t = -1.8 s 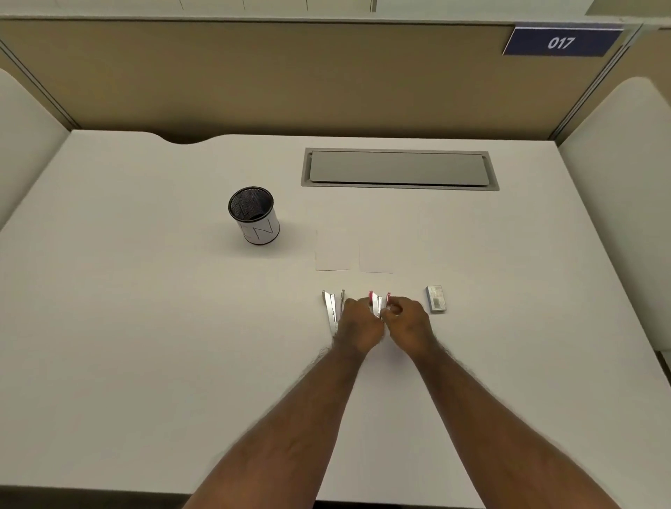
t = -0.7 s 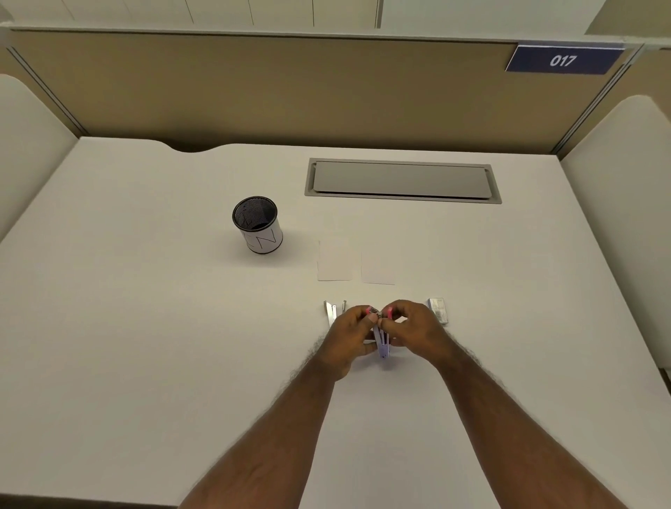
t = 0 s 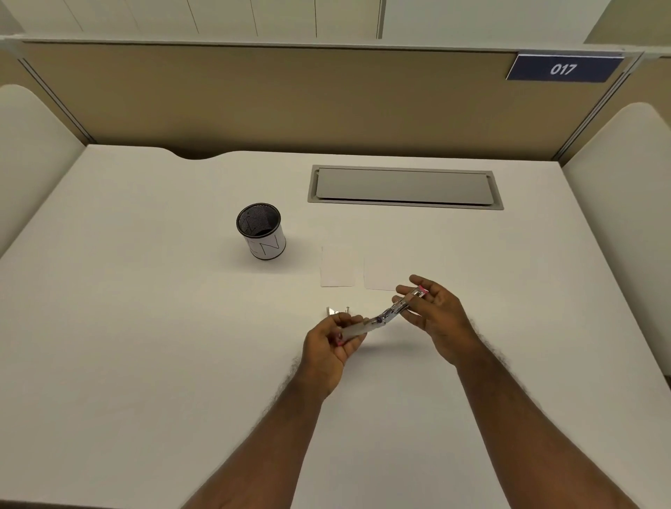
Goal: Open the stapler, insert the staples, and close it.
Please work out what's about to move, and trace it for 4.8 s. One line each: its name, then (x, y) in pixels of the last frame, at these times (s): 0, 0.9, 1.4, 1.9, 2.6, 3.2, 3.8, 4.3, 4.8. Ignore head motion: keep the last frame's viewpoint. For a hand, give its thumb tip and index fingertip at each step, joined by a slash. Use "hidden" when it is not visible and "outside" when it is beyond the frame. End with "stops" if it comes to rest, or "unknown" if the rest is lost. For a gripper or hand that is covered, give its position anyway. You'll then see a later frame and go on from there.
pink and purple stapler: (382, 319) (376, 349) (377, 352) (377, 357) (377, 350) (374, 350) (381, 356) (383, 361) (382, 362)
left hand: (343, 329)/(353, 320) (374, 320)/(387, 316) (373, 321)/(388, 315) (372, 325)/(383, 320) (373, 319)/(387, 313) (371, 317)/(384, 312) (379, 325)/(393, 325) (381, 332)/(394, 329) (385, 329)/(396, 332)
right hand: (405, 295)/(407, 279) (379, 312)/(374, 292) (380, 315)/(374, 308) (381, 331)/(379, 328) (387, 319)/(376, 315) (384, 324)/(376, 320) (387, 332)/(384, 332) (388, 343)/(392, 345) (390, 348)/(393, 347)

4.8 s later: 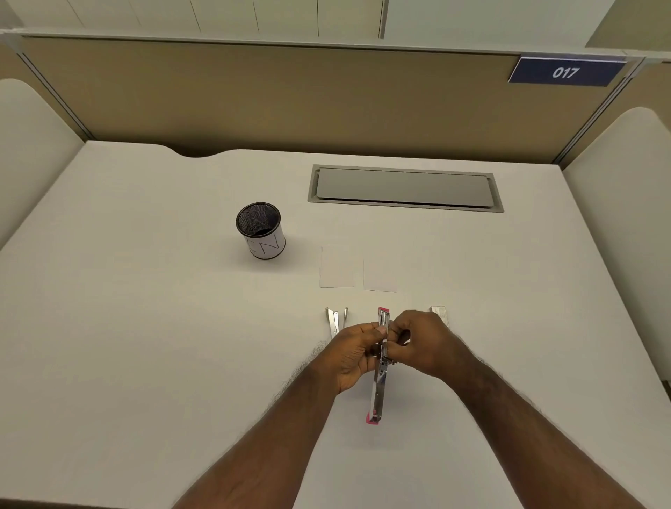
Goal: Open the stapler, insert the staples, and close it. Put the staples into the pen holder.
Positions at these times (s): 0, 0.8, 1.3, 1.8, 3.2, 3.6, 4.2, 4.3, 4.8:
pink and purple stapler: (381, 364) (379, 360) (381, 358) (392, 379) stops
short strip of staples: hidden (398, 340) (402, 339) (390, 325) (259, 227) hidden hidden hidden hidden
left hand: (384, 331)/(395, 334) (375, 329)/(371, 340) (376, 322)/(377, 329) (355, 312)/(359, 304) (284, 295)/(272, 272) (283, 294)/(270, 270) (300, 311)/(291, 286) (311, 320)/(301, 293) (408, 372)/(402, 328)
right hand: (389, 350)/(392, 349) (399, 339)/(394, 334) (402, 335)/(400, 331) (389, 326)/(388, 317) (259, 226)/(258, 224) (258, 226)/(259, 226) (311, 292)/(321, 265) (335, 311)/(349, 276) (433, 350)/(461, 315)

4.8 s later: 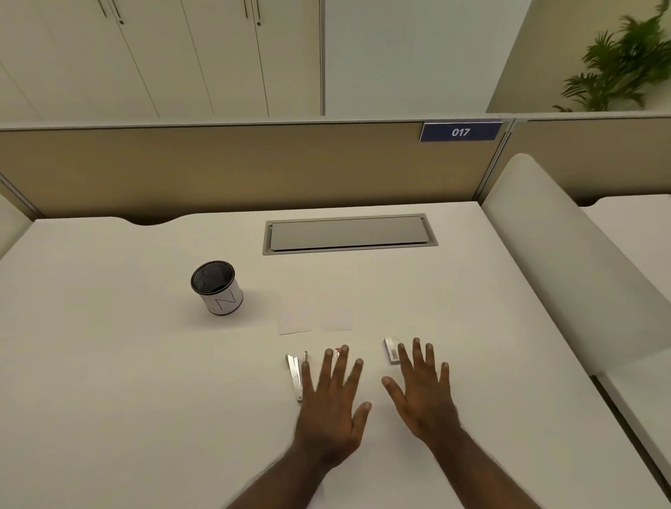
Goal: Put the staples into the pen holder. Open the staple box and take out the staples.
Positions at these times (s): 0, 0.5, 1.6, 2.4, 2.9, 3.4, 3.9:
small staple box: (392, 351) (391, 349) (379, 346) (377, 345) (384, 353) stops
left hand: (367, 404)/(358, 362) (386, 378)/(379, 347) (376, 338)/(378, 332) (365, 332)/(369, 330) (376, 341)/(377, 339) stops
right hand: (388, 378)/(409, 342) (387, 363)/(393, 344) (381, 365)/(384, 351) (392, 345)/(386, 352) (398, 363)/(400, 369) (397, 365)/(408, 375) (401, 354)/(407, 360)

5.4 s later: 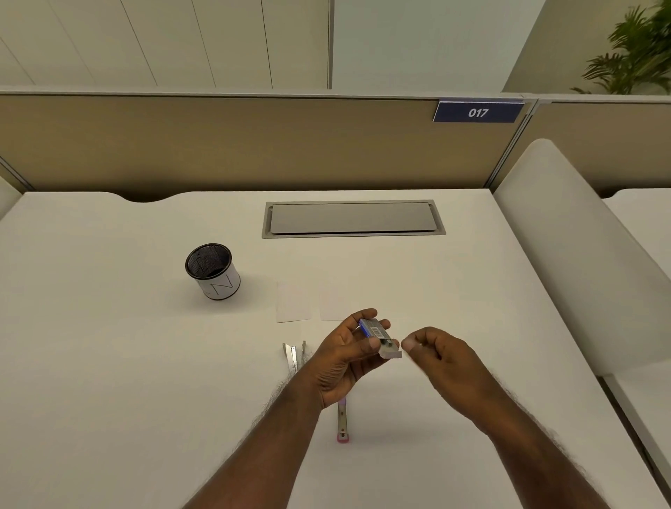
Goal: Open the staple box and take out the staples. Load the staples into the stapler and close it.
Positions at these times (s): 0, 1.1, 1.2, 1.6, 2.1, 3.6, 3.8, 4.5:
pink and purple stapler: (342, 409) (342, 409) (342, 409) (342, 409) (341, 387) (350, 393) stops
small staple box: (376, 336) (400, 359) (407, 353) (412, 351) (411, 348) (411, 348) hidden hidden
left hand: (381, 341)/(380, 313) (395, 356)/(395, 330) (376, 342)/(372, 318) (351, 369)/(324, 333) (340, 383)/(343, 378) (351, 372)/(358, 364) (349, 369)/(359, 361) (354, 365)/(367, 362)
right hand: (403, 342)/(402, 350) (404, 375)/(402, 342) (409, 367)/(410, 338) (414, 360)/(422, 329) (362, 375)/(351, 371) (365, 373)/(367, 370) (371, 367)/(368, 364) (366, 354)/(359, 350)

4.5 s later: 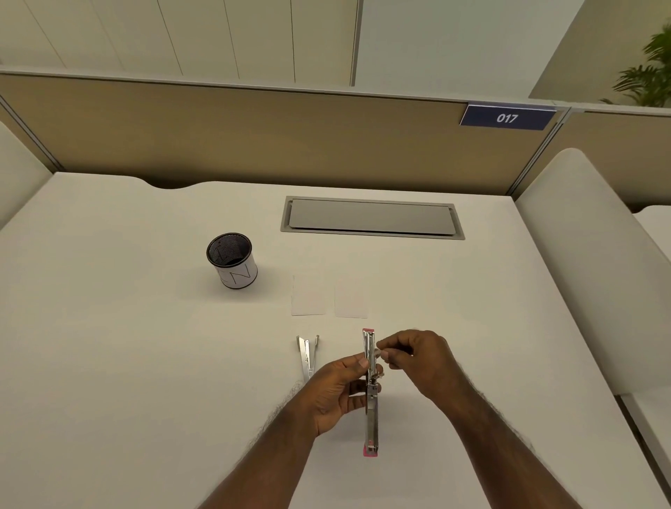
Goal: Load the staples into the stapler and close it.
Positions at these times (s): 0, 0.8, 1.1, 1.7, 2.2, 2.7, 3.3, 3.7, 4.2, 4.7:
pink and purple stapler: (372, 391) (378, 389) (378, 387) (383, 388) (380, 386) (378, 378) (381, 388) (378, 385) (360, 365) (355, 353)
left hand: (369, 362)/(382, 360) (376, 360)/(387, 361) (375, 358)/(387, 360) (382, 362)/(393, 362) (376, 360)/(387, 357) (373, 353)/(381, 352) (376, 359)/(386, 360) (374, 355)/(385, 357) (354, 336)/(361, 334) (348, 336)/(353, 332)
right hand: (382, 353)/(376, 348) (377, 362)/(377, 362) (378, 363)/(375, 362) (384, 354)/(385, 351) (389, 337)/(386, 340) (382, 359)/(381, 357) (380, 350)/(373, 348) (374, 351)/(365, 335) (380, 403)/(375, 377) (385, 365)/(390, 350)

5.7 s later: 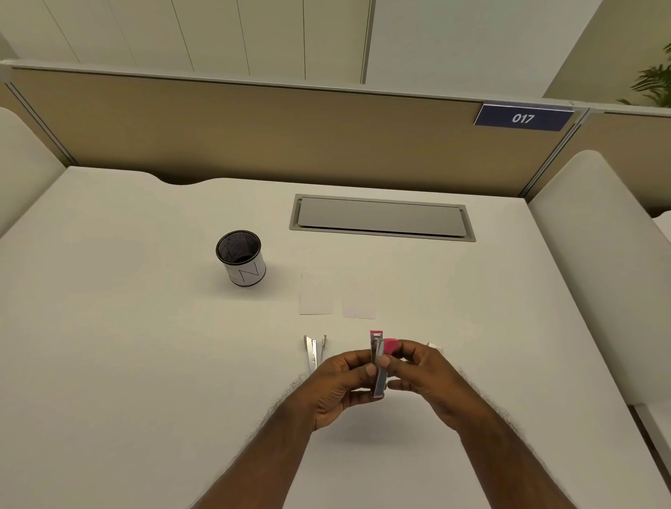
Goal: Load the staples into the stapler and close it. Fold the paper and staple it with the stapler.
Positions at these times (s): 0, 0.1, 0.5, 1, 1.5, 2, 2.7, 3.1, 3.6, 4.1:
pink and purple stapler: (379, 365) (380, 365) (384, 368) (384, 372) (370, 362) (357, 366) (362, 371) stops
small white paper: (359, 299) (359, 299) (359, 299) (359, 299) (359, 299) (359, 299) (366, 299) (368, 287) (362, 296) (346, 298)
left hand: (381, 366)/(387, 355) (380, 367)/(381, 355) (380, 360)/(384, 357) (380, 361)/(384, 363) (359, 344)/(357, 327) (362, 320)/(354, 289) (365, 316)/(362, 304) (362, 291)/(358, 292) (335, 297)/(350, 300) (338, 302)/(347, 296)
right hand: (379, 355)/(373, 347) (378, 357)/(376, 349) (376, 357)/(381, 353) (376, 357)/(383, 357) (362, 364)/(372, 354) (351, 367)/(359, 352) (349, 359)/(367, 333) (378, 329)/(391, 311) (375, 306)/(373, 303) (368, 306)/(369, 299)

